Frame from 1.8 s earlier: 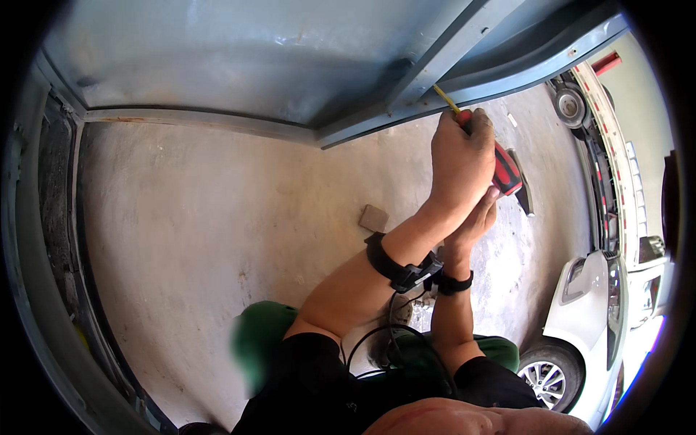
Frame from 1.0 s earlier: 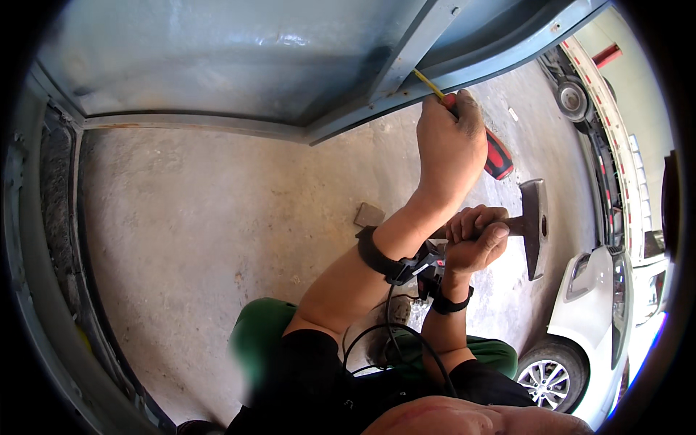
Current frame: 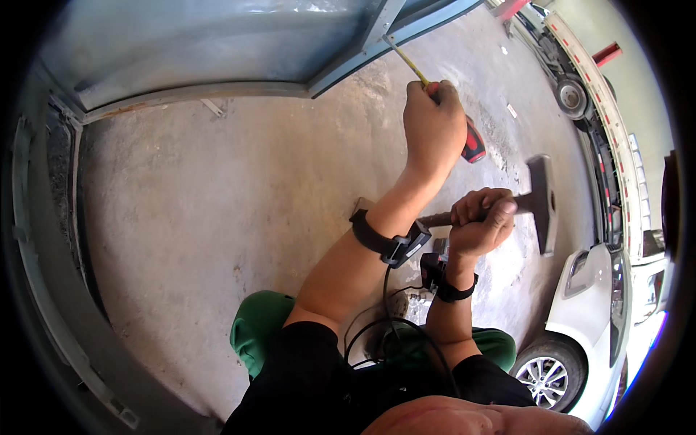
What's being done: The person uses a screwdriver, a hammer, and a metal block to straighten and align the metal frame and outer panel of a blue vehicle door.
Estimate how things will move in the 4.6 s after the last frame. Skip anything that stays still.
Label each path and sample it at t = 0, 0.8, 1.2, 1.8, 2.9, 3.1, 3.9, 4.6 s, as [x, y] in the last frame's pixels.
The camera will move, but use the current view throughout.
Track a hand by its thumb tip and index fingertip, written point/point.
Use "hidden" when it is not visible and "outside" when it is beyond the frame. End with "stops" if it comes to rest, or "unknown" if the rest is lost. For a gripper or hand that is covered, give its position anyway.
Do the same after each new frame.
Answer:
red and black screwdriver: [445, 108] [411, 124] [404, 133] [391, 119] [377, 76] [361, 89] [306, 128] [306, 242]
wooden-handled hammer: [487, 210] [451, 186] [425, 190] [413, 240] [379, 196] [360, 241] [325, 249] [325, 249]
blue vehicle door: [272, 33] [298, 49] [298, 49] [298, 49] [270, 34] [270, 35] [228, 35] [249, 41]
left hand: [443, 83]/[443, 95] [412, 94]/[419, 108] [402, 104]/[415, 119] [394, 90]/[409, 110] [378, 47]/[389, 64] [370, 67]/[372, 78] [309, 110]/[311, 113] [312, 246]/[298, 253]
right hand: [517, 206]/[488, 205] [463, 185]/[439, 184] [427, 185]/[408, 189] [414, 248]/[403, 231] [367, 200]/[371, 205] [348, 216]/[352, 225] [364, 133]/[365, 124] [367, 62]/[360, 46]

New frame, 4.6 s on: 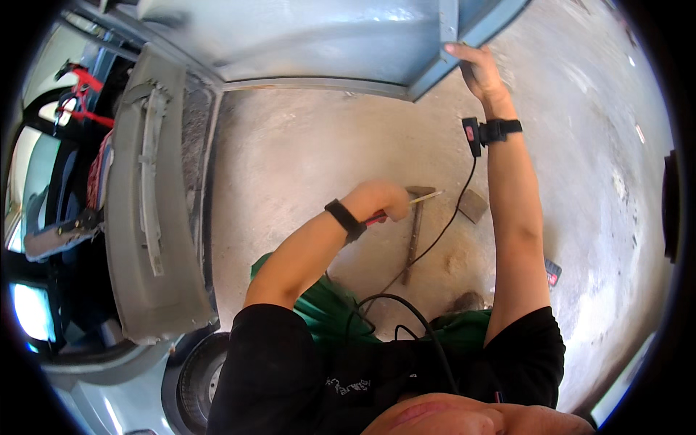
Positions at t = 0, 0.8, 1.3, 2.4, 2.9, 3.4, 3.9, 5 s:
red and black screwdriver: [391, 210] [379, 204] [369, 226] [379, 223] [379, 213] stops
blue vehicle door: [348, 33] [367, 24] [361, 35] [370, 38] [366, 35] [365, 44] [360, 51] [359, 61]
left hand: [398, 216]/[384, 219] [379, 219]/[383, 217] [364, 241]/[368, 242] [381, 246]/[384, 242] [386, 230]/[389, 224] [383, 214]/[385, 213] [386, 221]/[388, 219] [387, 219]/[388, 217]
right hand: [449, 47]/[446, 32] [467, 67]/[461, 39] [459, 57]/[453, 40] [470, 64]/[463, 37] [470, 58]/[465, 35] [459, 60]/[456, 40] [456, 69]/[457, 49] [446, 89]/[443, 66]

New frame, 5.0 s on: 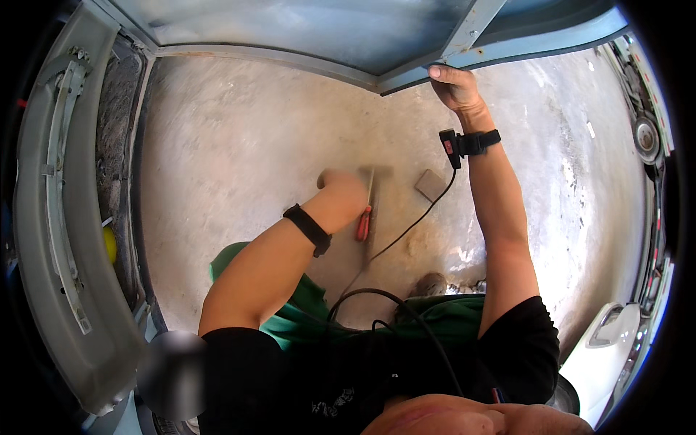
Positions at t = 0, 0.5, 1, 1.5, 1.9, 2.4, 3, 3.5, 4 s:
wooden-handled hammer: [372, 213] [372, 213] [372, 213] [372, 213] [373, 213] [354, 224] [362, 203] [377, 150] [358, 160]
blue vehicle door: [359, 24] [356, 25] [346, 22] outside stops
left hand: [344, 206]/[343, 203] [339, 198]/[339, 197] [343, 200]/[343, 196] [348, 196]/[348, 190] [358, 190]/[357, 186] [379, 159]/[368, 152] [375, 126]/[353, 122] [387, 121]/[385, 139] [374, 124]/[369, 140]
right hand: [430, 71]/[428, 46] [404, 79]/[405, 58] [412, 84]/[414, 61] [390, 112]/[396, 105] [361, 207]/[379, 219] [352, 203]/[367, 211] [362, 189]/[369, 199] [375, 144]/[384, 150] [421, 178]/[428, 155]

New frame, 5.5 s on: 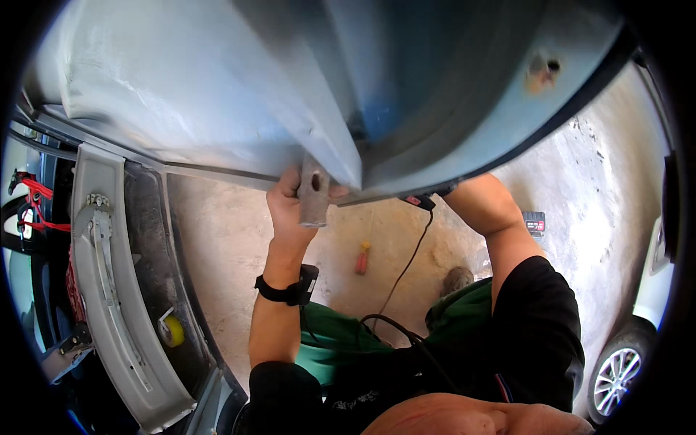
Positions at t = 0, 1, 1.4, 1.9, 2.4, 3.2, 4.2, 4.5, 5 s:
wooden-handled hammer: [313, 196] [322, 175] [316, 173] [247, 168] [253, 170] [241, 114] [243, 139] [260, 104] [259, 121]
blue vehicle door: [277, 87] [276, 67] [287, 100] [271, 107] [275, 103] [289, 63] [257, 38] [267, 43] [259, 42]
left hand: [333, 177]/[324, 175] [336, 163]/[330, 153] [361, 162]/[340, 155] [338, 143]/[343, 124] [335, 151]/[321, 139] [296, 131]/[297, 119] [260, 139]/[269, 120] [271, 108]/[289, 89] [263, 127]/[271, 117]
right hand: [380, 95]/[350, 102] [403, 179]/[361, 112] [414, 154]/[398, 128] [429, 144]/[421, 102] [434, 144]/[432, 96] [408, 148]/[395, 130] [393, 149]/[362, 79] [397, 141]/[365, 81] [398, 130]/[371, 84]

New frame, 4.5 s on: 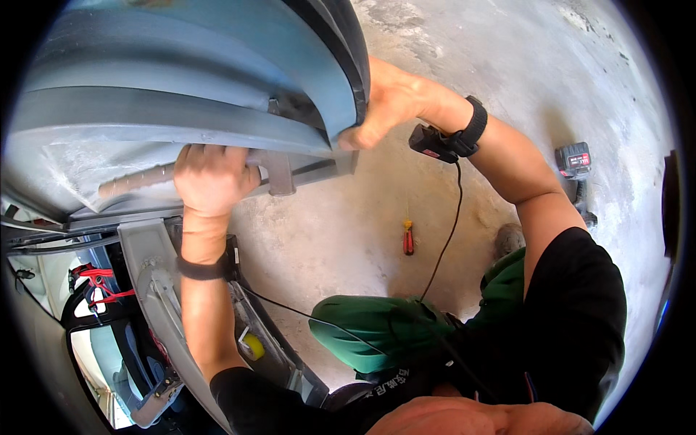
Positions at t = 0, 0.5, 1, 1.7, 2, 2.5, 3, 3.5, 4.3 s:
wooden-handled hammer: [212, 169] [220, 182] [219, 341] [277, 275] [366, 238] [309, 214] [299, 191] [282, 193] [264, 177]
blue vehicle door: [185, 120] [178, 124] [142, 122] [198, 156] [239, 145] [268, 100] [278, 78] [282, 88] [296, 89]
left hand: [234, 156]/[239, 133] [236, 175]/[236, 166] [201, 387]/[227, 369] [245, 266]/[267, 282] [339, 216]/[344, 228] [274, 199]/[307, 190] [278, 177]/[311, 159] [303, 175]/[283, 166] [284, 168]/[280, 161]
right hand: [347, 148]/[292, 98] [344, 135]/[302, 95] [338, 127]/[287, 76] [352, 113]/[319, 79] [358, 79]/[319, 55] [380, 43]/[343, 12] [394, 53]/[382, 43] [415, 125]/[401, 79] [421, 112]/[415, 68]

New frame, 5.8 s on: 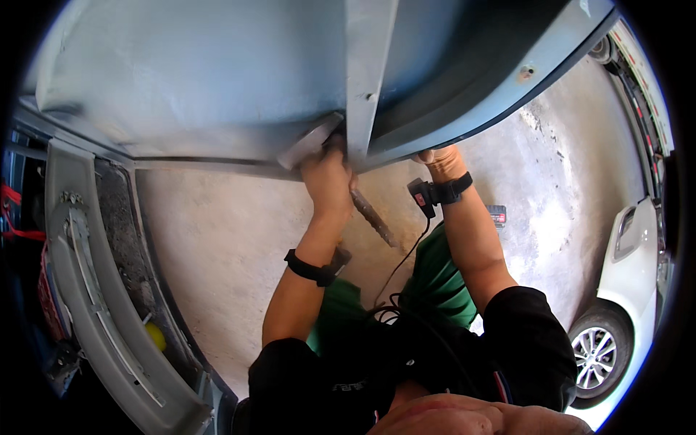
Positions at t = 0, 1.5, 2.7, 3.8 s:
wooden-handled hammer: [341, 181] [330, 183] [295, 164] [291, 156]
blue vehicle door: [294, 76] [281, 47] [289, 47] [296, 52]
left hand: [339, 139]/[343, 147] [321, 140]/[328, 150] [323, 166]/[321, 150] [303, 155]/[300, 133]
right hand: [418, 152]/[408, 119] [418, 88]/[364, 77] [388, 153]/[371, 82] [385, 143]/[368, 77]

